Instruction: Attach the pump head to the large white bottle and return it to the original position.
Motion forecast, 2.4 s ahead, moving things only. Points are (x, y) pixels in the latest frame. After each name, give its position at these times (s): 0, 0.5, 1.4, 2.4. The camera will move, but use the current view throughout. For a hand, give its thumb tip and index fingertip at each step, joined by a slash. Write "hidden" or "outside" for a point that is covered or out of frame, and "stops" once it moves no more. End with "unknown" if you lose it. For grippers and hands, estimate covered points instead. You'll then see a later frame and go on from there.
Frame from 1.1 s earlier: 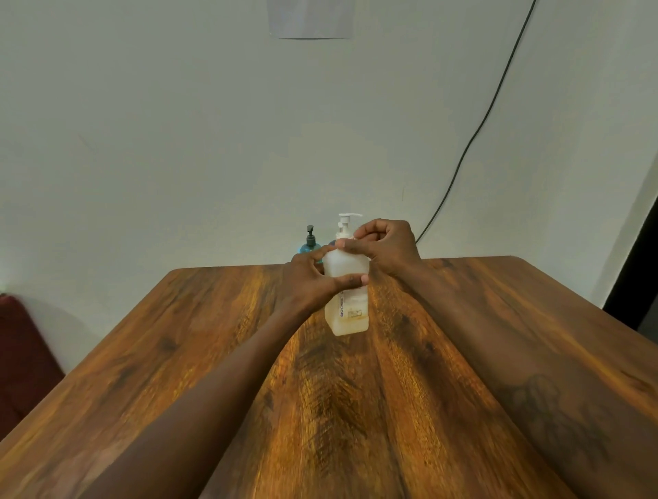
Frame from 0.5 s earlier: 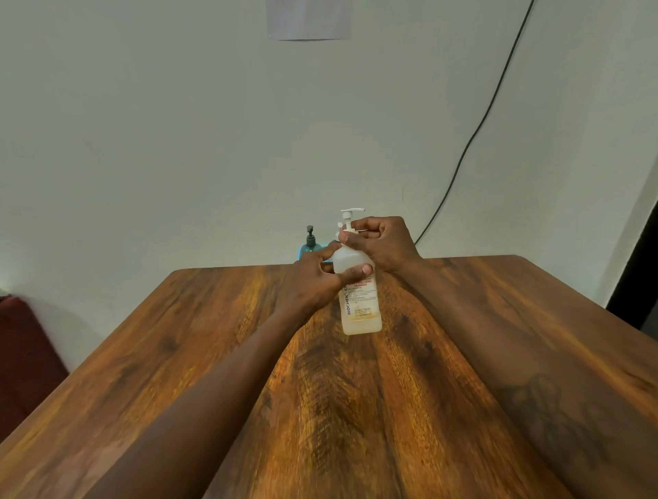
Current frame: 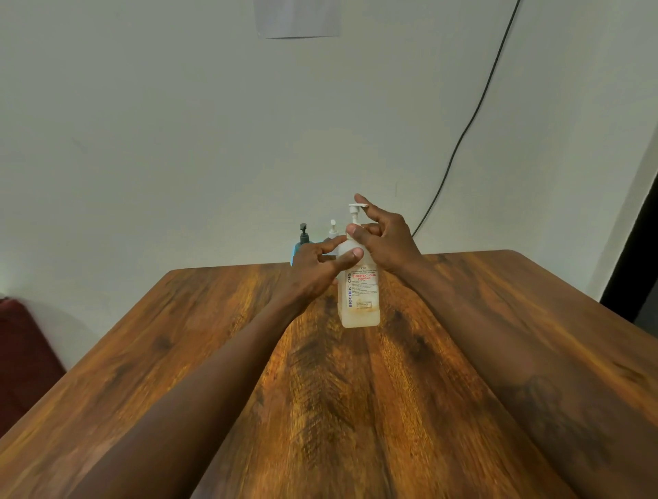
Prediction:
large white pump bottle: (358, 280) (365, 281) (400, 235) (425, 228)
left hand: (358, 248)/(349, 236) (366, 250)/(353, 234) (406, 222)/(398, 211) (424, 223)/(420, 216)
right hand: (351, 227)/(359, 194) (355, 225)/(362, 189) (400, 208)/(404, 203) (422, 211)/(426, 209)

